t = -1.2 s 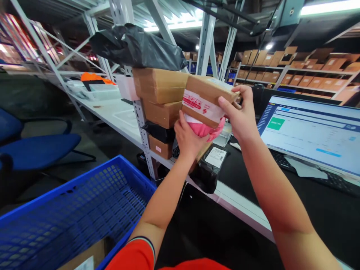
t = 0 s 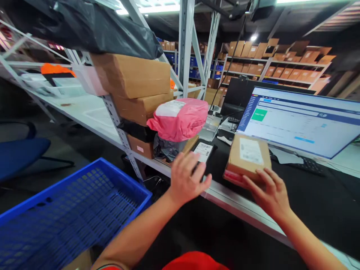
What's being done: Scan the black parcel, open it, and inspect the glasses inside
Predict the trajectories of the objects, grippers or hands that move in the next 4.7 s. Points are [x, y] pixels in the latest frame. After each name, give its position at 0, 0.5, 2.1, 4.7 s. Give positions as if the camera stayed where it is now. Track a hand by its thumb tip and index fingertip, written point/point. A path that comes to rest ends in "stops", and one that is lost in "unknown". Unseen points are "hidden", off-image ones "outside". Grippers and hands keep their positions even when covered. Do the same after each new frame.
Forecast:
black parcel with white label: [202, 154] [202, 158] [203, 145] [192, 148]
small cardboard box with red-printed tape: [248, 159] [240, 171] [214, 157] [214, 157]
left hand: [208, 171]/[201, 156] [206, 175]/[198, 165] [218, 177]/[191, 153] [180, 226]/[184, 225]
right hand: [253, 182]/[244, 176] [243, 194]/[236, 188] [215, 191]/[212, 189] [213, 189]/[208, 183]

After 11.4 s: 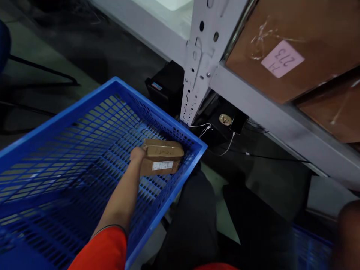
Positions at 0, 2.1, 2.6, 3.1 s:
large flat cardboard box with white label: hidden outside outside [210, 232]

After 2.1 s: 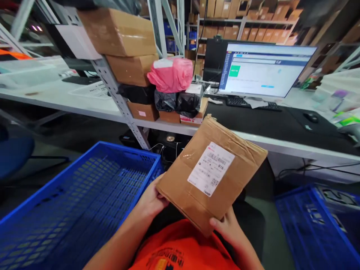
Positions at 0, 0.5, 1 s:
large flat cardboard box with white label: [211, 173] [193, 178] [135, 171]
right hand: [212, 220]/[212, 190] [197, 222]/[196, 189] [188, 200]/[181, 190]

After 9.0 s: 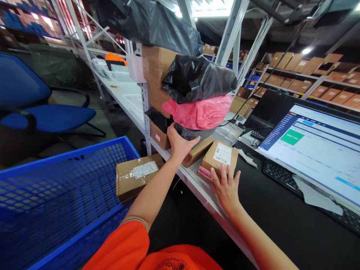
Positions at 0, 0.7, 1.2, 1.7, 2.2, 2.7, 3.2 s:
black parcel with white label: [200, 79] [208, 27] [203, 39] [208, 40] [201, 39] hidden hidden
small cardboard box with red-printed tape: [219, 160] [219, 137] [208, 133] [199, 135] stops
pink plastic parcel: [199, 112] [206, 76] [200, 84] stops
dark grey plastic parcel: [194, 133] [204, 111] [200, 113] [202, 113] [195, 116] stops
left hand: [197, 137]/[177, 123] [204, 114]/[180, 99] [201, 116]/[178, 102] [203, 116]/[175, 100] [214, 151]/[213, 132] [214, 173]/[223, 155] [268, 189]/[292, 216]
right hand: [217, 181]/[212, 167] [212, 155]/[206, 141] [192, 151]/[187, 143] [223, 129]/[236, 111] [206, 39]/[206, 22] unknown

